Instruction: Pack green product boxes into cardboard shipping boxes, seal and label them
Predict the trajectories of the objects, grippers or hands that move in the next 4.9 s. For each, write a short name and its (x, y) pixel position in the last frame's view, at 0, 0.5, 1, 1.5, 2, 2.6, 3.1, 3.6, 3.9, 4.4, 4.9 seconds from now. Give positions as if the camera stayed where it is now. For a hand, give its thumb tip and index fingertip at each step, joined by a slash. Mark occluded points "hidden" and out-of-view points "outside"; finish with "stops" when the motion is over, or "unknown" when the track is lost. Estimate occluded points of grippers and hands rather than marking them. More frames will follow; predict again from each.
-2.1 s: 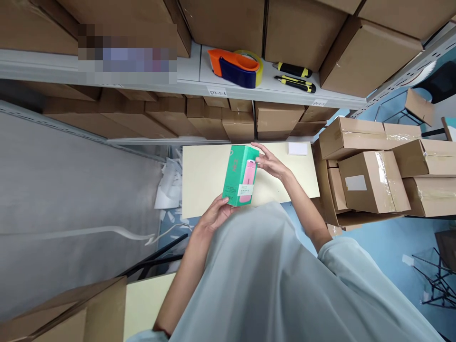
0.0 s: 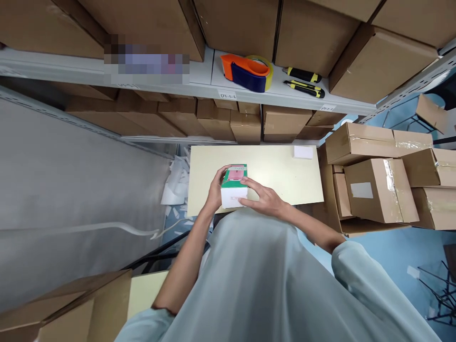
green product box with pink picture: (234, 185) (245, 178) (244, 184) (221, 181) (197, 166) (197, 164) stops
left hand: (234, 180)/(230, 168) (241, 200)/(239, 180) (232, 192)/(231, 180) (216, 195)/(204, 186) (192, 185)/(184, 181) (194, 187)/(190, 181) (127, 241)/(131, 243) outside outside outside outside
right hand: (243, 202)/(235, 201) (249, 174)/(251, 160) (253, 168)/(249, 179) (232, 164)/(234, 173) (197, 149)/(203, 149) (192, 151)/(204, 146) (167, 182)/(174, 166) (119, 304)/(119, 276) outside outside outside

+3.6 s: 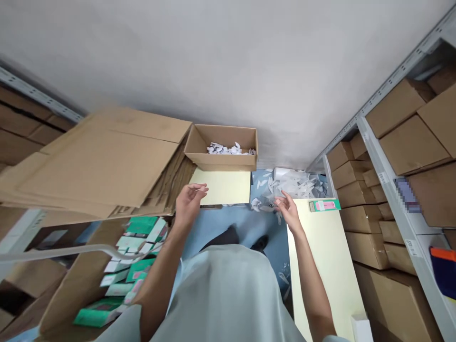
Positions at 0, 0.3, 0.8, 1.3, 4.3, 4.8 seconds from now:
long brown cardboard shipping box: (100, 157) (100, 157) (100, 157) (84, 165) (335, 269) (360, 278)
left hand: (205, 187)/(200, 188) (145, 190)/(147, 191) (34, 218)/(35, 217) (19, 207)/(36, 207) (323, 221)/(325, 219) (385, 227)/(374, 222)
right hand: (276, 200)/(279, 190) (221, 199)/(228, 185) (113, 197)/(137, 187) (39, 199)/(85, 195) outside outside

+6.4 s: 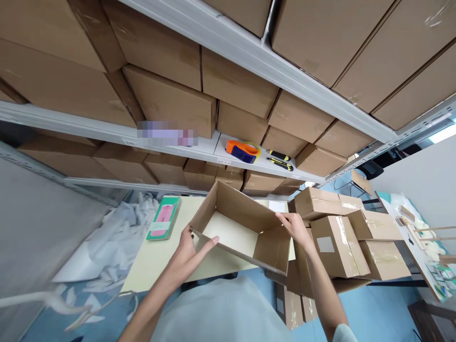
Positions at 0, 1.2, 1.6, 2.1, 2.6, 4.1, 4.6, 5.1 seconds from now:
long brown cardboard shipping box: (241, 231) (230, 228) (235, 225) stops
left hand: (213, 234)/(202, 220) (183, 219)/(182, 221) (190, 220)/(190, 221) (211, 231)/(208, 223) (220, 231)/(216, 210) (203, 223)/(211, 197) (208, 219)/(205, 217) (208, 218)/(198, 203)
right hand: (277, 212)/(289, 225) (284, 231)/(281, 219) (283, 229)/(281, 217) (282, 220)/(281, 212) (263, 230)/(261, 216) (269, 221)/(279, 200) (274, 218)/(276, 214) (273, 219)/(277, 213)

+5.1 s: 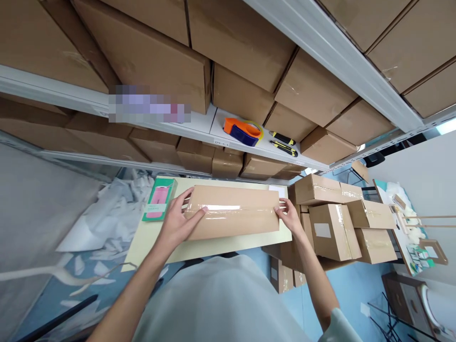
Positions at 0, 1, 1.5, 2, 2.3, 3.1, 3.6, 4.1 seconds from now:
orange and blue tape dispenser: (243, 132) (243, 132) (243, 132) (243, 132) (238, 128) (231, 191) (198, 212) (191, 236)
left hand: (205, 205)/(193, 188) (207, 206)/(197, 186) (202, 205)/(197, 186) (233, 162)/(235, 149) (238, 151)/(241, 138) (215, 216)/(219, 213) (114, 237)/(115, 217) (97, 252)/(128, 232)
right hand: (275, 208)/(278, 202) (269, 211)/(277, 204) (271, 211)/(274, 204) (257, 157)/(257, 145) (237, 140)/(238, 130) (223, 209)/(225, 194) (181, 244)/(188, 223) (218, 239)/(207, 245)

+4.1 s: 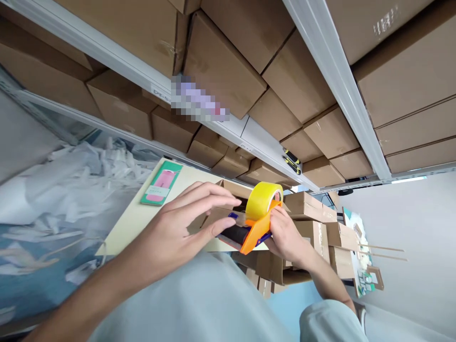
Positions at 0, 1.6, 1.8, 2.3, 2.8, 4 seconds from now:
orange and blue tape dispenser: (255, 220) (276, 202) (270, 203) (267, 202) (271, 203) (266, 213)
left hand: (230, 216)/(238, 208) (200, 187)/(188, 191) (194, 190)/(185, 195) (192, 201)/(183, 207) (202, 194)/(191, 205) (206, 191)/(197, 193)
right hand: (261, 228)/(256, 231) (275, 206)/(281, 209) (268, 203)/(274, 209) (263, 196)/(267, 204) (266, 196)/(276, 204) (263, 216)/(271, 221)

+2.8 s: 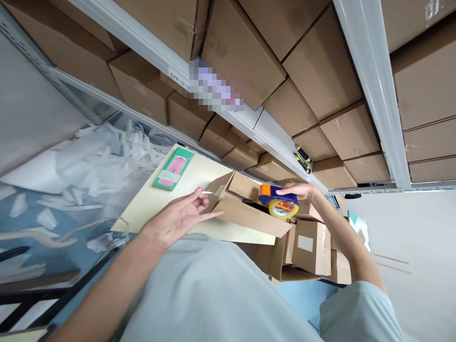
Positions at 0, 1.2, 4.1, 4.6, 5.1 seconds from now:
orange and blue tape dispenser: (279, 200) (273, 210) (300, 232) (297, 233) (306, 188)
left hand: (212, 184)/(200, 194) (215, 181)/(206, 182) unknown
right hand: (275, 193)/(284, 202) (270, 213)/(277, 218) (296, 234)/(306, 239) (292, 233)/(295, 237) (305, 195)/(307, 191)

